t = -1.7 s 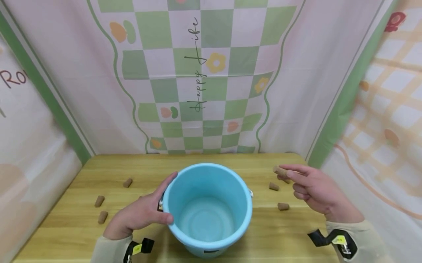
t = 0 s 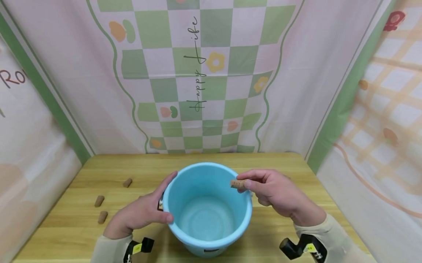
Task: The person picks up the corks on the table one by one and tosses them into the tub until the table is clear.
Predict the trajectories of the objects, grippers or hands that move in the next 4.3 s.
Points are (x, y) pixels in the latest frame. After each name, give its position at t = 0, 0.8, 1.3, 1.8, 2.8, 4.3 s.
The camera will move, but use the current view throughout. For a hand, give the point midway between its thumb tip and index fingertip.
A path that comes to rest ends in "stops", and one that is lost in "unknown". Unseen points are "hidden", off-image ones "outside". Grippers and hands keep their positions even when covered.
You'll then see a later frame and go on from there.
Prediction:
brown cork: (238, 185) (202, 207) stops
right hand: (249, 181) (262, 175) (280, 168) (290, 167) (296, 188) (293, 204)

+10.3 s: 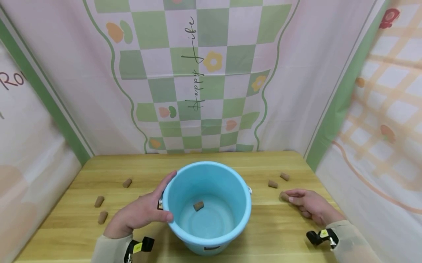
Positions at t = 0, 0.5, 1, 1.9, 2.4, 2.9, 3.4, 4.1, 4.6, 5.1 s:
brown cork: (285, 197) (284, 194) (278, 177) (260, 174) (248, 179) (244, 182) (204, 238) stops
right hand: (294, 196) (293, 193) (288, 176) (269, 174) (260, 179) (257, 180) (259, 180) (292, 164) (295, 172) (291, 180)

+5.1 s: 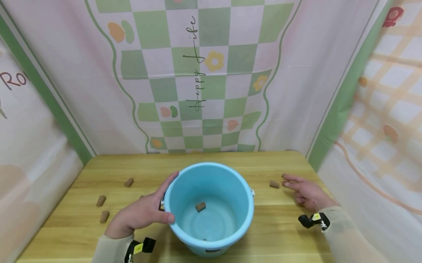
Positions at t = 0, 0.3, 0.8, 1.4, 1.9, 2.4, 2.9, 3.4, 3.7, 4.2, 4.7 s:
brown cork: (274, 184) (274, 184) (274, 184) (274, 184) (275, 184) (275, 182) (276, 182) (276, 182) (276, 181) (279, 172) (268, 161)
right hand: (292, 180) (290, 180) (284, 183) (283, 184) (284, 183) (284, 181) (285, 181) (285, 181) (286, 179) (289, 170) (278, 158)

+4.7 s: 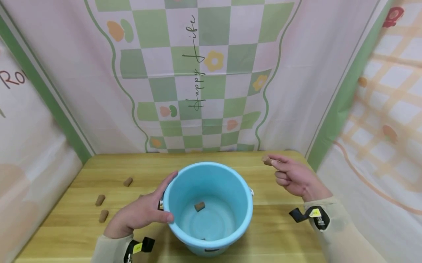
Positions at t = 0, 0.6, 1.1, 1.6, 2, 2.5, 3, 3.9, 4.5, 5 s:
brown cork: (267, 161) (246, 172) (240, 178) (237, 180) (237, 198) (224, 236) stops
right hand: (277, 158) (256, 170) (249, 175) (247, 177) (246, 178) (258, 168) (285, 156) (306, 172) (299, 174) (294, 178)

